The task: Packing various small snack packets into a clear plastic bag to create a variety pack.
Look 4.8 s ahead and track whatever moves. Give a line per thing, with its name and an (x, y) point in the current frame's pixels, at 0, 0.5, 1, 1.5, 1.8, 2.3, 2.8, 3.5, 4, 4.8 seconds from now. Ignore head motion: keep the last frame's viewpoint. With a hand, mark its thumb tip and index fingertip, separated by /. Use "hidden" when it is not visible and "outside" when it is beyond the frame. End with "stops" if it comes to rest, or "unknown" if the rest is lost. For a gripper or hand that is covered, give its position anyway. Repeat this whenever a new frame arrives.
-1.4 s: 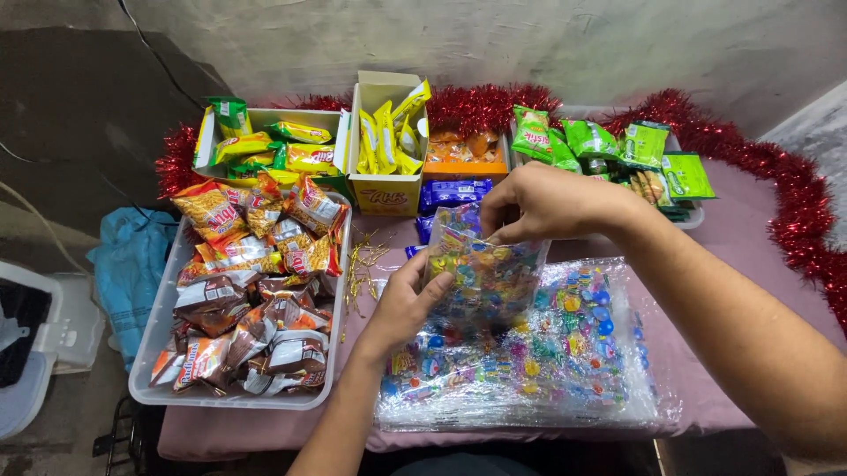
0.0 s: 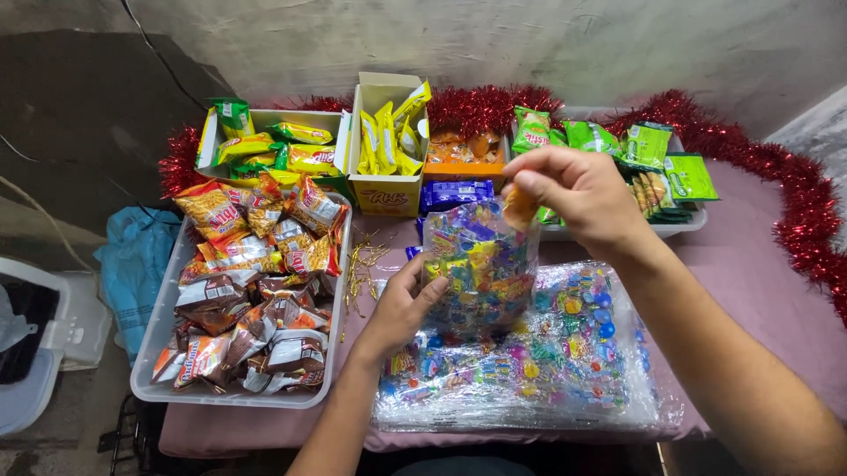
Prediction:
clear plastic bag with colorful print: (479, 271) (478, 275) (479, 281) (477, 287) (479, 287) (480, 287) (472, 277) (521, 268) (513, 288) (517, 293)
small orange snack packet: (519, 206) (491, 224) (482, 250) hidden hidden hidden hidden hidden hidden hidden
left hand: (438, 281)/(445, 267) (432, 286)/(437, 267) (436, 284)/(444, 259) (448, 283)/(454, 256) (450, 283)/(457, 256) (447, 275)/(456, 254) (428, 266)/(450, 262) (496, 343)/(478, 270) (494, 333)/(478, 273) (503, 335)/(501, 286)
right hand: (520, 173)/(508, 164) (491, 219)/(476, 218) (465, 252)/(461, 247) (484, 267)/(481, 271) (486, 267)/(486, 272) (450, 243)/(493, 278) (518, 278)/(506, 223) (526, 326)/(536, 275) (558, 324)/(540, 270) (559, 333)/(564, 302)

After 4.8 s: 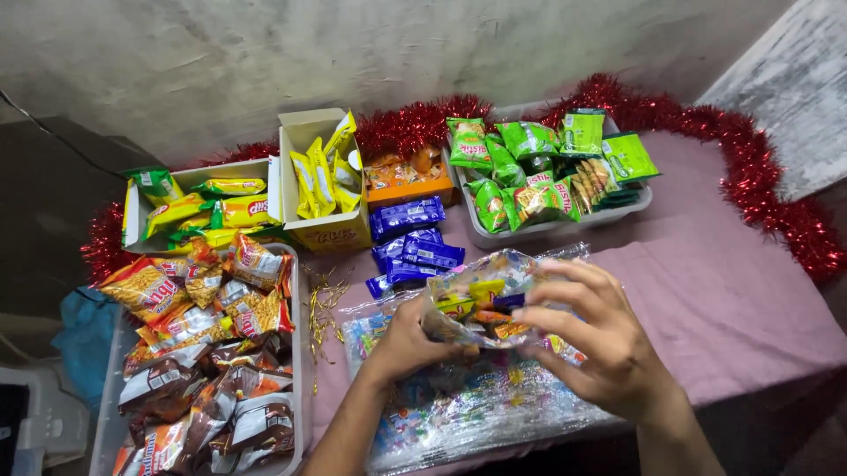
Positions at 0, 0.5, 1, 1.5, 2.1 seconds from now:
clear plastic bag with colorful print: (482, 307) (474, 291) (475, 288) (473, 285) (472, 300)
green snack packet: (540, 202) (540, 202) (540, 202) (573, 187) (471, 254)
left hand: (474, 354)/(466, 302) (464, 344)/(448, 296) (454, 322)/(447, 298) (437, 303)/(446, 278) (424, 294)/(453, 276)
right hand: (522, 349)/(518, 318) (584, 214)/(581, 188) (549, 204)/(569, 164) (593, 197)/(637, 138) (479, 270)/(445, 229)

